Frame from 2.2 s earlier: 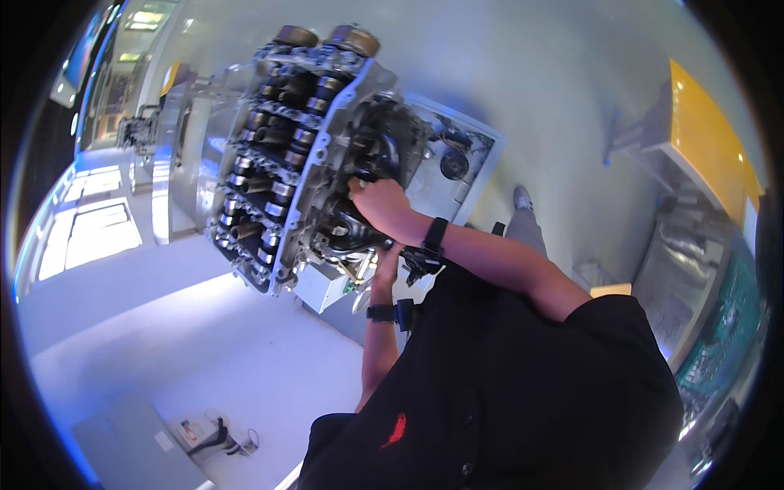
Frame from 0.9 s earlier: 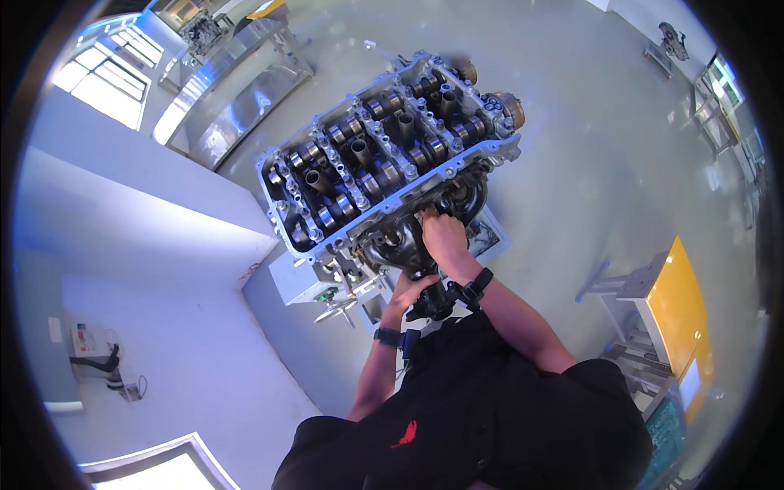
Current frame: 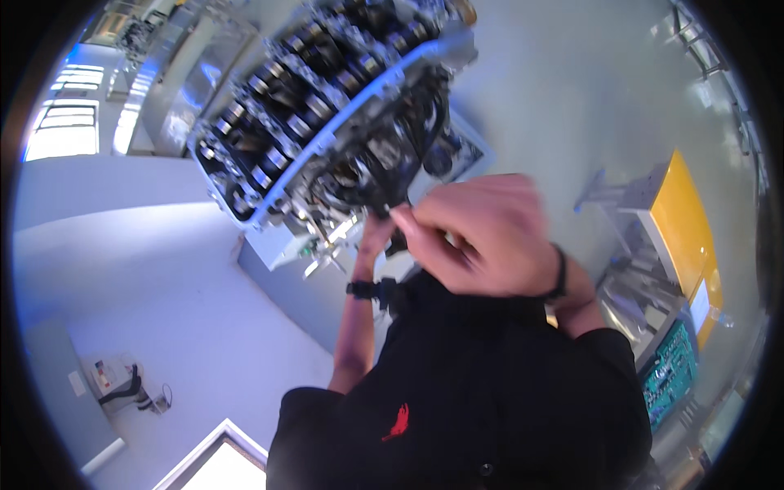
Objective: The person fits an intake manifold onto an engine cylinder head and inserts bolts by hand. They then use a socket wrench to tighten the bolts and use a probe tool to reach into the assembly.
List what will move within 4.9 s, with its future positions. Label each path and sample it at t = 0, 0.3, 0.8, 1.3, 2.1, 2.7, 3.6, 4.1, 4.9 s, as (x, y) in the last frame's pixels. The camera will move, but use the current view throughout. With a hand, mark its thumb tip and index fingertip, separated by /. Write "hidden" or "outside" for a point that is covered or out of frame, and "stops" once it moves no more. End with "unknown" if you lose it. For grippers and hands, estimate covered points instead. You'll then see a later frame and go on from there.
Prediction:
black-handled socket driver: hidden hidden hidden hidden (641, 379) (641, 379) (639, 372) (634, 401) (594, 414)
left hand: (407, 201)/(397, 189) (367, 223)/(370, 220) (364, 255)/(376, 247) (492, 240)/(496, 239) (537, 313)/(534, 317) (526, 357)/(527, 355) (586, 368)/(577, 377) (618, 395)/(607, 399) (584, 412)/(579, 413)
right hand: (410, 207)/(439, 214) (541, 321)/(601, 312) (495, 299)/(491, 287) (540, 259)/(543, 252) (527, 417)/(533, 413) (573, 422)/(575, 418) (638, 369)/(627, 367) (622, 408)/(609, 405) (641, 391)/(634, 392)

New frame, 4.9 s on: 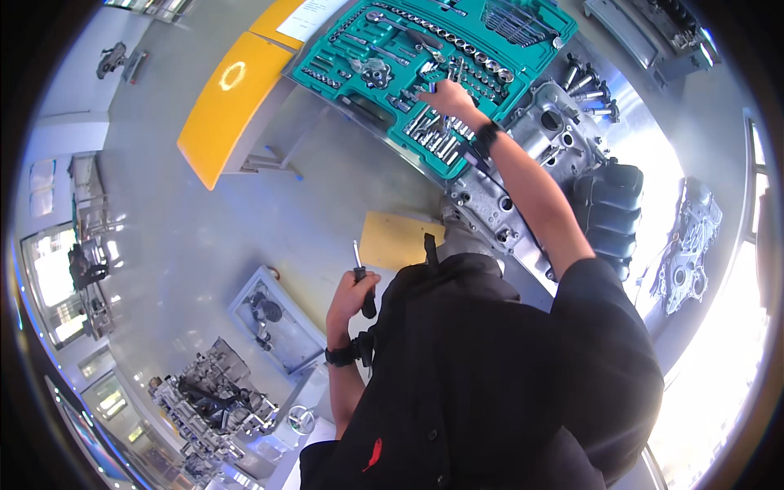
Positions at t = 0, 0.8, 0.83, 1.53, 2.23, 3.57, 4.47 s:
black-handled socket driver: (361, 277) (377, 275) (377, 275) (384, 272) (377, 271) (387, 298) (398, 311)
bunch of steel wrenches: (453, 81) (450, 92) (449, 93) (446, 86) (457, 75) (498, 35) (510, 33)
left hand: (381, 275)/(375, 290) (390, 274)/(387, 289) (391, 274)/(387, 290) (398, 272)/(393, 287) (390, 269)/(389, 283) (400, 297)/(401, 310) (411, 307)/(408, 321)
right hand: (423, 95)/(439, 99) (460, 110)/(455, 103) (458, 113)/(455, 105) (442, 114)/(453, 104) (449, 93)/(478, 73) (508, 43)/(507, 44) (464, 111)/(466, 107)

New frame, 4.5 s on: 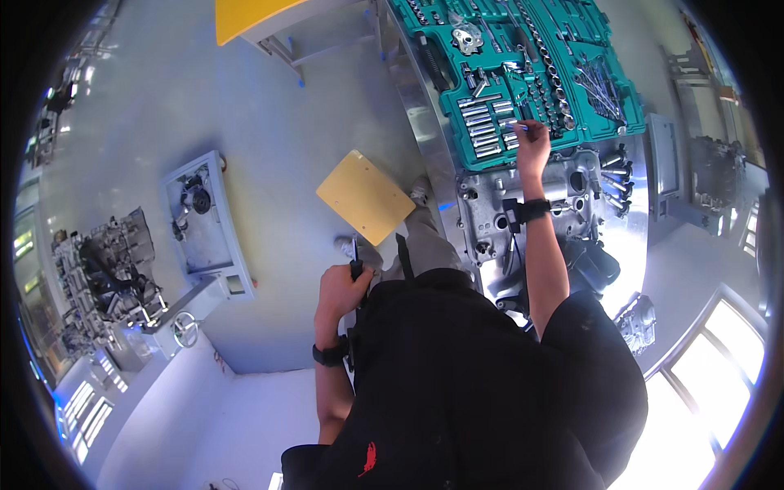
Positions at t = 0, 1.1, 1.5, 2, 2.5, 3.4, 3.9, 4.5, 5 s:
black-handled socket driver: (356, 267) (271, 371) (251, 357) (192, 317) (171, 300) (148, 313) (139, 308) stops
chrome deep socket: (518, 126) (246, 354) (224, 335) (170, 297) (153, 299) (132, 302) (130, 308) stops
left hand: (369, 268)/(358, 281) (283, 369)/(287, 370) (259, 354)/(263, 359) (200, 314)/(207, 324) (174, 294)/(183, 307) (144, 311)/(158, 317) (131, 305)/(141, 304) (132, 301)/(141, 299) (130, 306)/(137, 297)
right hand: (520, 123)/(524, 120) (242, 351)/(237, 348) (221, 338)/(220, 334) (167, 301)/(168, 295) (143, 287)/(151, 279) (128, 307)/(132, 302) (146, 315)/(143, 301) (144, 313)/(139, 299) (131, 299)/(139, 298)

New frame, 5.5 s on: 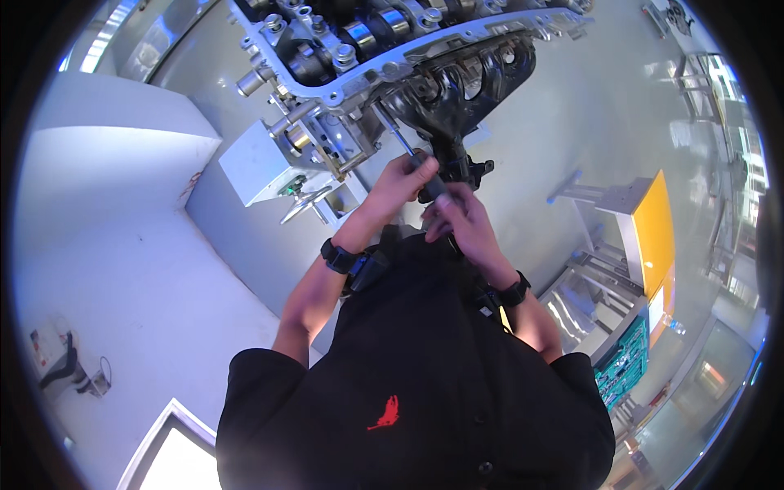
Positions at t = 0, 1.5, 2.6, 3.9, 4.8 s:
left hand: (439, 164)/(437, 166) (425, 169)/(427, 171) (425, 165)/(430, 165) (410, 154)/(422, 160) (413, 147)/(419, 158)
right hand: (457, 187)/(438, 192) (436, 193)/(434, 195) (443, 183)/(433, 200) (425, 177)/(421, 199) (432, 163)/(422, 194)

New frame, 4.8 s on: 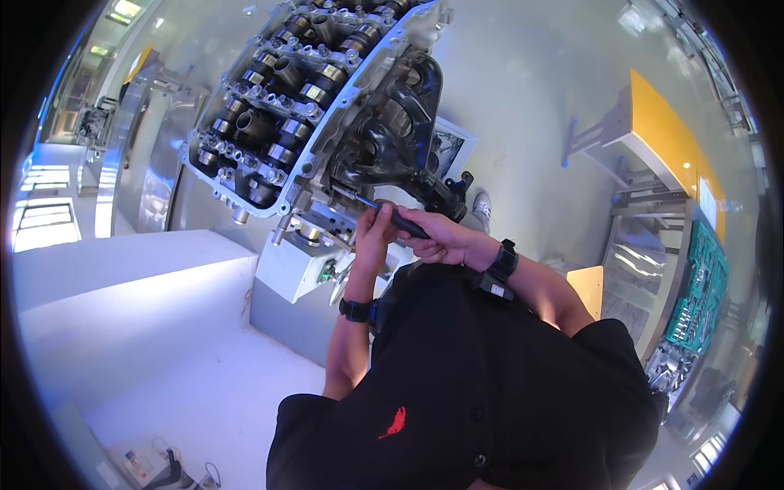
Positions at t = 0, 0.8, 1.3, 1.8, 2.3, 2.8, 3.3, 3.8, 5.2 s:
black-handled socket driver: (394, 216) (452, 213) (444, 154) (438, 151) (434, 152) (431, 149) (431, 155) (433, 162) (477, 166)
chrome deep socket: (345, 194) (398, 173) (393, 130) (390, 129) (384, 127) (384, 127) (385, 132) (386, 132) (413, 180)
left hand: (385, 201)/(397, 206) (448, 193)/(457, 198) (434, 140)/(450, 145) (421, 147)/(436, 149) (423, 143)/(431, 152) (422, 140)/(433, 148) (416, 146)/(425, 152) (418, 146)/(429, 159) (372, 202)/(369, 190)
right hand: (406, 205)/(411, 234) (463, 210)/(462, 226) (454, 161)/(459, 153) (440, 148)/(443, 158) (444, 135)/(448, 164) (439, 139)/(446, 167) (437, 149)/(448, 161) (436, 147)/(448, 173) (491, 172)/(479, 163)

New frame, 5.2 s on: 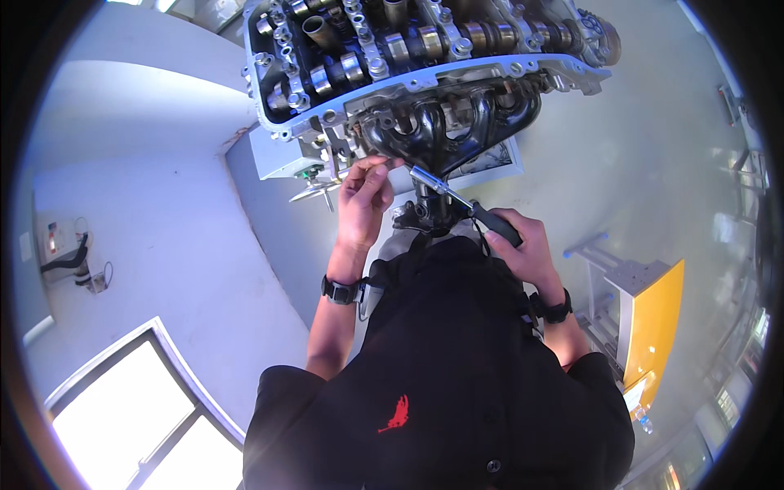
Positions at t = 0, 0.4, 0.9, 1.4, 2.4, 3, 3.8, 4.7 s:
black-handled socket driver: (486, 218) (468, 216) (466, 204) (445, 189) (443, 199) (451, 198) stops
chrome deep socket: (428, 179) (411, 172) (423, 147) (415, 131) (413, 128) (416, 130) (423, 129) (424, 127)
left hand: (380, 167)/(386, 154) (384, 162)/(388, 155) (399, 152)/(410, 140) (382, 179)/(391, 178) (444, 183)/(451, 186) (448, 182)/(454, 179) (455, 192)/(459, 189) (453, 192)/(460, 190)
right hand: (491, 234)/(491, 216) (468, 230)/(471, 212) (464, 216)/(472, 202) (449, 195)/(448, 191) (468, 208)/(458, 202) (466, 215)/(465, 203) (473, 211)/(452, 208) (467, 219)/(455, 211)

